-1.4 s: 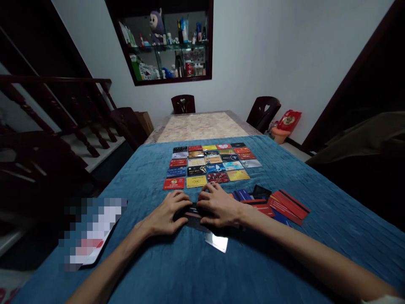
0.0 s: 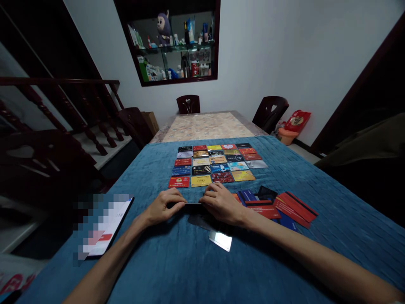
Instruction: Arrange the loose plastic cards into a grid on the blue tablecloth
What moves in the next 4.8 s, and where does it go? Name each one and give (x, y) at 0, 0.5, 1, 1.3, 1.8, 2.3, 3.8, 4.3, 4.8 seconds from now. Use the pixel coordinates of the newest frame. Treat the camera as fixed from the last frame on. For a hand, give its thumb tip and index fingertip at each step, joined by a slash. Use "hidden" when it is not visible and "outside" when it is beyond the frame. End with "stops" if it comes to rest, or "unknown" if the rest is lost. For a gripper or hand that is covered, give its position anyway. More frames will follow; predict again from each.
black plastic card: (193, 203) (192, 197) (193, 195) (193, 194) (194, 194) (196, 192) (188, 163) (185, 152) (184, 150)
left hand: (184, 203)/(188, 207) (184, 199)/(190, 198) (183, 197)/(188, 193) (182, 195)/(187, 191) (183, 196)/(188, 190) (185, 199)/(191, 185) (178, 170)/(184, 160) (178, 159)/(182, 151) (177, 155)/(180, 149)
right hand: (203, 203)/(201, 205) (205, 199)/(195, 196) (204, 197)/(196, 191) (204, 198)/(195, 189) (205, 195)/(199, 188) (205, 196)/(201, 186) (196, 170)/(193, 158) (193, 158)/(189, 149) (190, 154)/(188, 147)

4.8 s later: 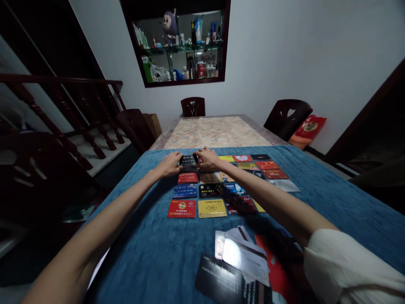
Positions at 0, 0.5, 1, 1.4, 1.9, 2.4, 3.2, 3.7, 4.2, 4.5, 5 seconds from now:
pale lavender plastic card: (246, 259) (246, 259) (246, 259) (246, 259) (246, 259) (246, 259) (246, 259) (246, 259) (246, 259) (236, 251) (235, 254)
left hand: (181, 167)/(184, 160) (182, 162)/(186, 158) (183, 163)/(186, 160) (183, 163)/(186, 160) (184, 162)/(189, 159) (184, 163)/(186, 157) (190, 179)/(193, 175) (206, 218)/(212, 208) (231, 262)/(241, 246) (229, 263)/(241, 249) (228, 265)/(238, 251)
right hand: (196, 166)/(193, 157) (197, 161)/(197, 157) (196, 161)/(195, 158) (197, 162)/(195, 158) (199, 162)/(195, 158) (199, 161)/(194, 156) (205, 177)/(205, 179) (223, 212)/(223, 215) (241, 252)/(239, 247) (244, 267)/(240, 249) (245, 274)/(241, 257)

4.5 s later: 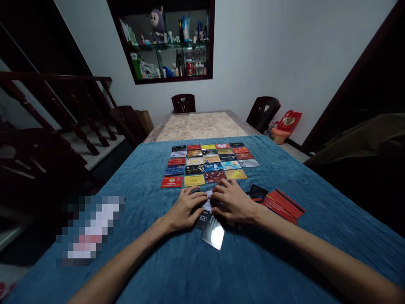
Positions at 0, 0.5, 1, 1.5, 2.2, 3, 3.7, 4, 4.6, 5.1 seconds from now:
pale lavender plastic card: (208, 202) (207, 203) (206, 204) (206, 205) (207, 204) (206, 195) (200, 187) (198, 189) (195, 192) (192, 188)
left hand: (203, 209)/(211, 201) (202, 210)/(209, 202) (202, 212)/(205, 209) (202, 213)/(203, 210) (197, 206)/(205, 202) (191, 198)/(200, 193) (188, 194)/(195, 189) (187, 191)/(192, 186) (187, 192)/(189, 189) (181, 189)/(184, 185)
right hand: (212, 210)/(211, 202) (212, 214)/(212, 207) (213, 214)/(210, 209) (215, 214)/(212, 212) (217, 201)/(215, 201) (216, 192)/(214, 193) (206, 183)/(202, 182) (198, 185)/(197, 184) (198, 188)/(195, 187) (201, 193)/(195, 182)

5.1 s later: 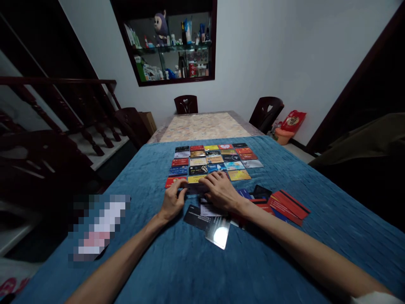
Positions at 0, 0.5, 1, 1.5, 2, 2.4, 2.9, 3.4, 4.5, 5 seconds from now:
pale lavender plastic card: (196, 187) (195, 187) (196, 186) (197, 184) (190, 169) (181, 152) (180, 150) (180, 152) stops
left hand: (185, 189)/(188, 184) (185, 188)/(188, 182) (189, 192)/(190, 176) (189, 192)/(191, 176) (181, 177)/(185, 164) (175, 158)/(178, 152) (174, 156)/(176, 153) (176, 158)/(178, 156) stops
right hand: (205, 193)/(199, 182) (204, 192)/(200, 181) (206, 190)/(202, 178) (208, 191)/(204, 179) (198, 177)/(196, 165) (189, 158)/(188, 149) (187, 155)/(187, 150) (187, 156)/(186, 152) stops

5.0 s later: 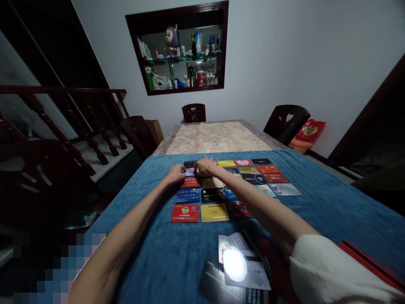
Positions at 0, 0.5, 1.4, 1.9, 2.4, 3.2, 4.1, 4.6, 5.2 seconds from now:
pale lavender plastic card: (246, 269) (246, 269) (246, 269) (246, 269) (246, 269) (246, 269) (244, 265) (243, 267) (247, 260)
left hand: (183, 176)/(186, 173) (183, 176)/(187, 173) (180, 177)/(186, 173) (181, 177)/(185, 173) (181, 175)/(186, 171) (206, 198)/(211, 200) (240, 281)/(235, 261) (239, 283)/(234, 265) (234, 262)/(232, 272)
right hand: (199, 175)/(196, 171) (199, 174)/(196, 171) (200, 174)/(196, 171) (200, 174)/(196, 171) (202, 173)/(198, 170) (239, 198)/(238, 200) (260, 288)/(251, 255) (258, 289)/(252, 261) (260, 268)/(253, 257)

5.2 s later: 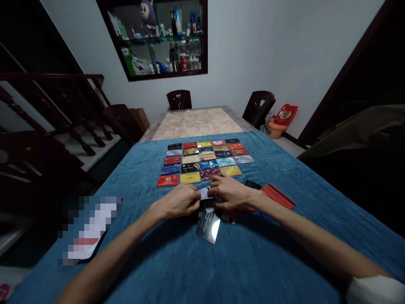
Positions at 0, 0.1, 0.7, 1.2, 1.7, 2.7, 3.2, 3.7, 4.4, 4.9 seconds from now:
pale lavender plastic card: (206, 200) (207, 196) (208, 183) (210, 177) (205, 184) (202, 184) (202, 182) (201, 181) (191, 175) (177, 158)
left hand: (197, 201)/(196, 207) (196, 198)/(196, 204) (196, 186)/(201, 191) (199, 185)/(205, 187) (188, 185)/(199, 175) (190, 182)/(197, 180) (191, 183)/(197, 175) (193, 188)/(198, 174) (181, 182)/(187, 171) (169, 165)/(173, 157)
right hand: (214, 204)/(211, 200) (216, 200)/(212, 197) (215, 188)/(214, 189) (214, 183)/(209, 182) (213, 180)/(208, 181) (209, 186)/(203, 178) (210, 185)/(202, 174) (210, 184)/(204, 173) (201, 179)/(195, 168) (185, 164)/(183, 155)

